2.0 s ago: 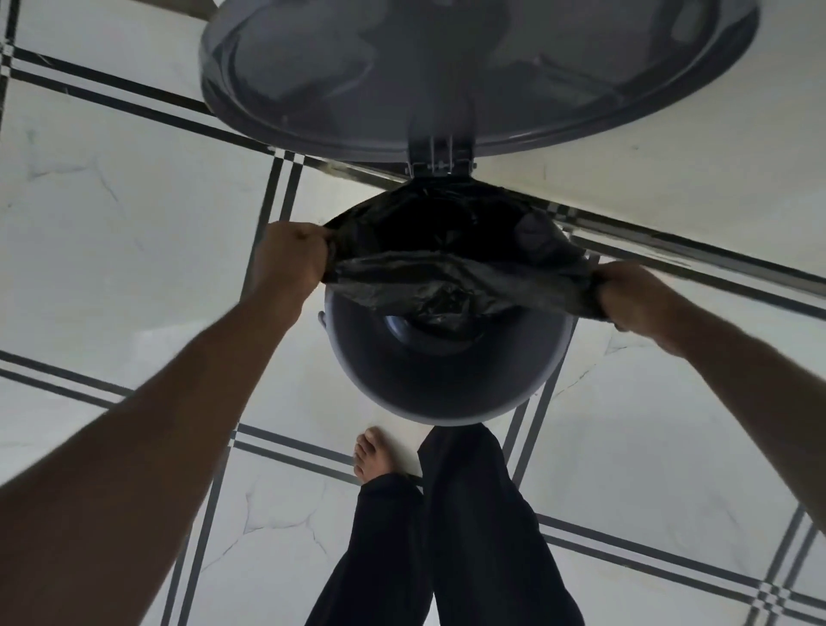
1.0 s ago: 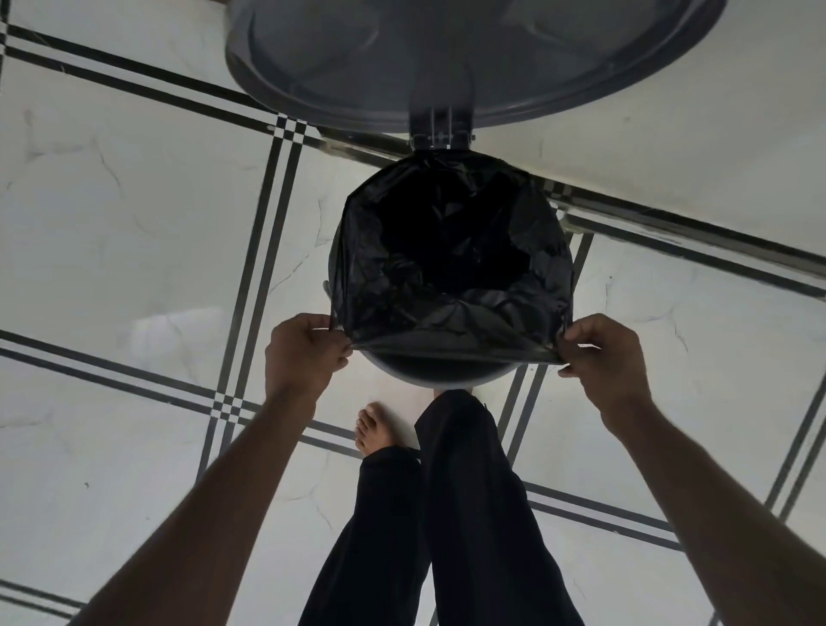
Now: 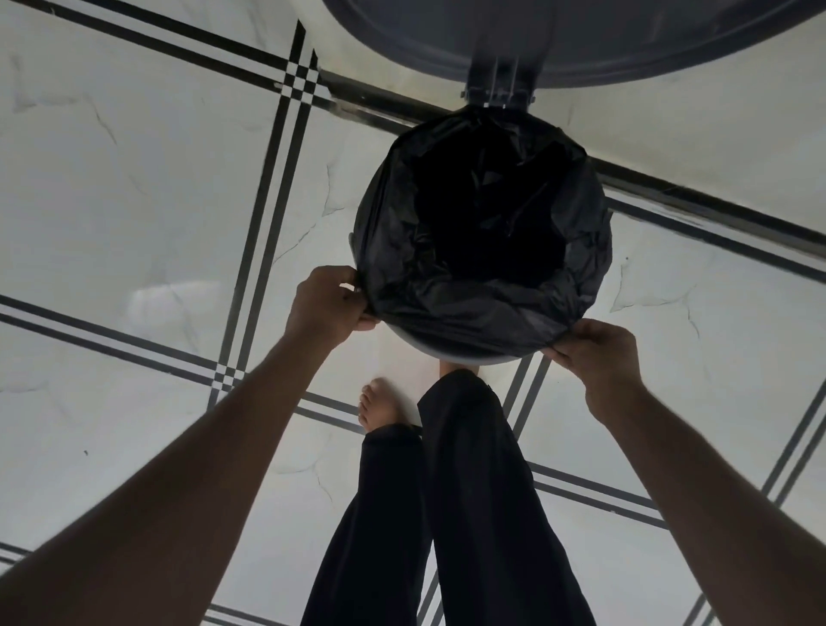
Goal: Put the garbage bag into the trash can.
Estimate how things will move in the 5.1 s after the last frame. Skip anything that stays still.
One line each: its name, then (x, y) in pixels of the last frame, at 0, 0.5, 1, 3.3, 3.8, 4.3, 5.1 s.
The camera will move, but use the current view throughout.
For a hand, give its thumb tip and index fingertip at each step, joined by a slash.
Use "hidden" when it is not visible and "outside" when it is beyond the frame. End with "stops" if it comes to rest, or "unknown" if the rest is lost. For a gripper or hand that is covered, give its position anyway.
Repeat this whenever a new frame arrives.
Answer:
black garbage bag: (483, 232) (479, 232) (479, 232) (483, 247) (474, 249) (472, 247) (479, 245)
left hand: (360, 305)/(370, 299) (350, 304)/(371, 297) (358, 301)/(373, 301) (476, 259)/(465, 254) (506, 231)/(481, 246) (495, 280)/(485, 274) (450, 182)/(443, 221)
right hand: (546, 348)/(553, 342) (554, 345)/(549, 328) (548, 345)/(560, 328) (573, 288)/(606, 271) stops

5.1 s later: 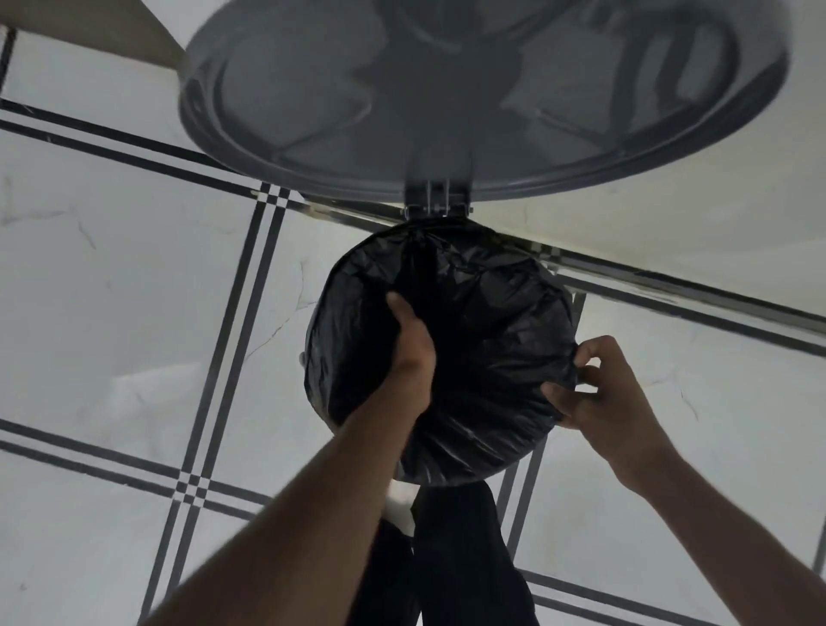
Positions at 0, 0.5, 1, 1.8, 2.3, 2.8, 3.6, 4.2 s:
left hand: (409, 288)/(410, 319) (443, 265)/(446, 297) (456, 353)/(437, 349) (484, 379)/(465, 358) (359, 378)/(378, 358) (297, 411)/(336, 410) (303, 422)/(338, 419) (274, 394)/(290, 387)
right hand: (549, 391)/(578, 370) (547, 390)/(577, 370) (547, 389)/(574, 376) (545, 386)/(576, 372) (583, 364)/(578, 381) (597, 375)/(545, 379) (591, 411)/(538, 417) (632, 358)/(631, 359)

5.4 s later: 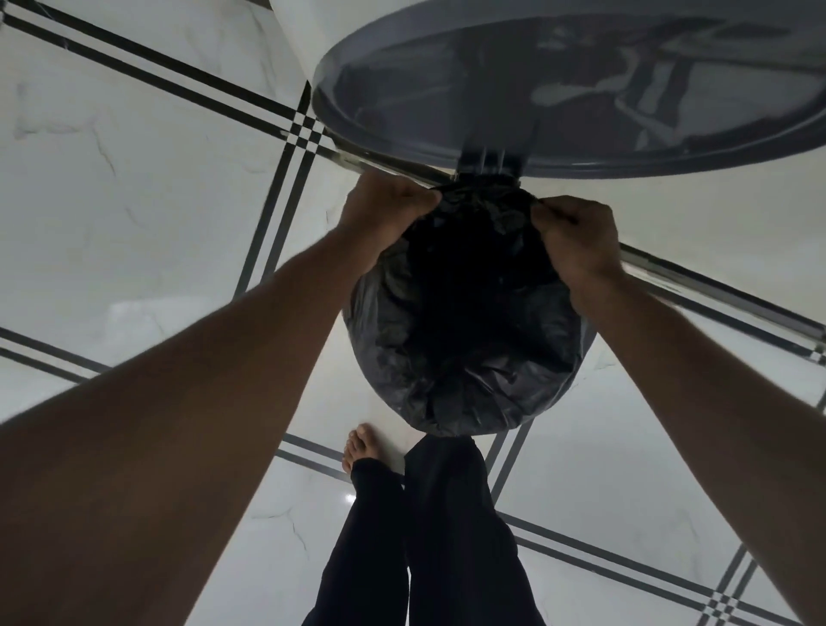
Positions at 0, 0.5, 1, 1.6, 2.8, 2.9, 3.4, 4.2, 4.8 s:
left hand: (444, 194)/(428, 206) (432, 193)/(426, 195) (364, 258)/(389, 223) (339, 332)/(347, 293) (467, 269)/(450, 272) (486, 228)/(465, 253) (488, 255)/(487, 265) (462, 291)/(475, 267) (416, 214)/(420, 215)
right hand: (535, 206)/(524, 217) (523, 198)/(530, 205) (583, 266)/(559, 251) (584, 331)/(592, 321) (573, 344)/(594, 324) (574, 344)/(594, 324) (569, 342)/(586, 323) (625, 314)/(612, 306) (530, 225)/(525, 194)

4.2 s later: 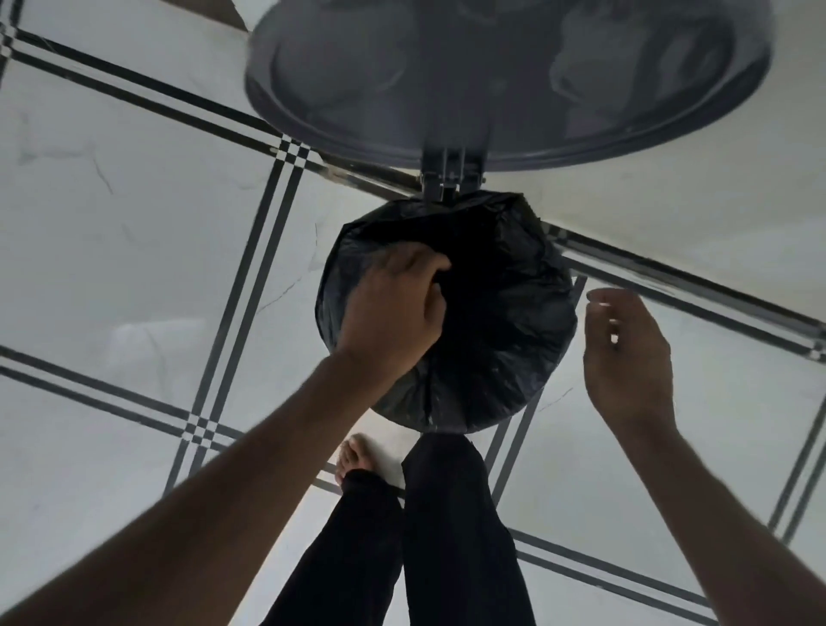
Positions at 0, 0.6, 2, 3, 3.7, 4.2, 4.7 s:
left hand: (434, 286)/(447, 264) (387, 213)/(393, 215) (310, 240)/(342, 263) (312, 341)/(335, 344) (313, 363)/(348, 365) (312, 361)/(356, 369) (413, 378)/(428, 350)
right hand: (599, 305)/(587, 298) (500, 221)/(496, 191) (547, 209)/(528, 228) (586, 349)/(551, 355) (590, 363)/(551, 367) (561, 388)/(510, 393) (557, 379)/(533, 379)

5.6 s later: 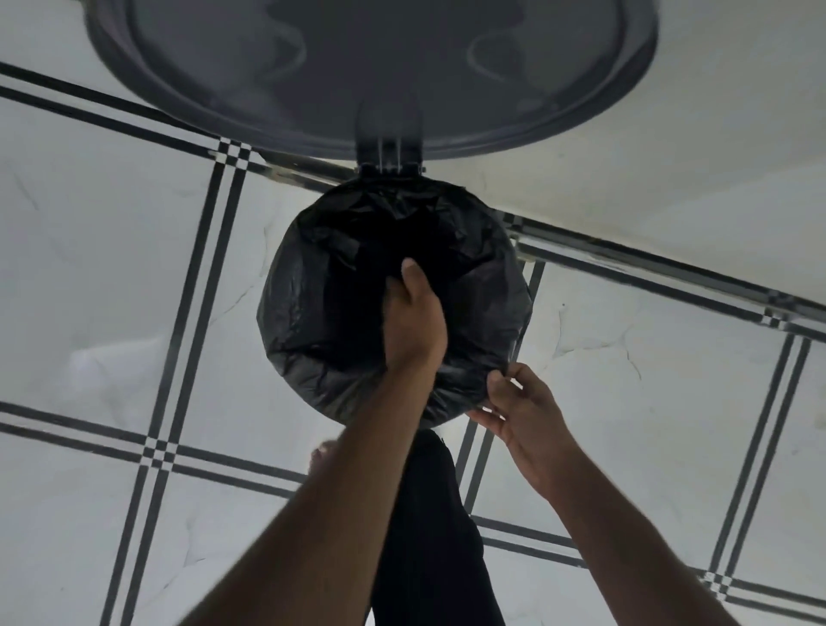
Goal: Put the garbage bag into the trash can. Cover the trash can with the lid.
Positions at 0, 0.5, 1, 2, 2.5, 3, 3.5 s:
black garbage bag: (387, 297) (399, 305) (400, 306) (398, 293) (372, 342) (372, 342) hidden
gray round trash can lid: (374, 49) (374, 49) (374, 49) (374, 49) (374, 49) (367, 236) (394, 304)
left hand: (413, 262)/(408, 271) (436, 244)/(435, 271) (373, 250)/(360, 293) (427, 304)/(418, 320) (121, 165)/(68, 24) (130, 305)/(181, 277) (288, 389)/(296, 382)
right hand: (489, 373)/(482, 372) (489, 375)/(480, 366) (488, 374)/(480, 365) (489, 377)/(492, 366) (692, 57)/outside (546, 303)/(533, 263) (477, 392)/(532, 349)

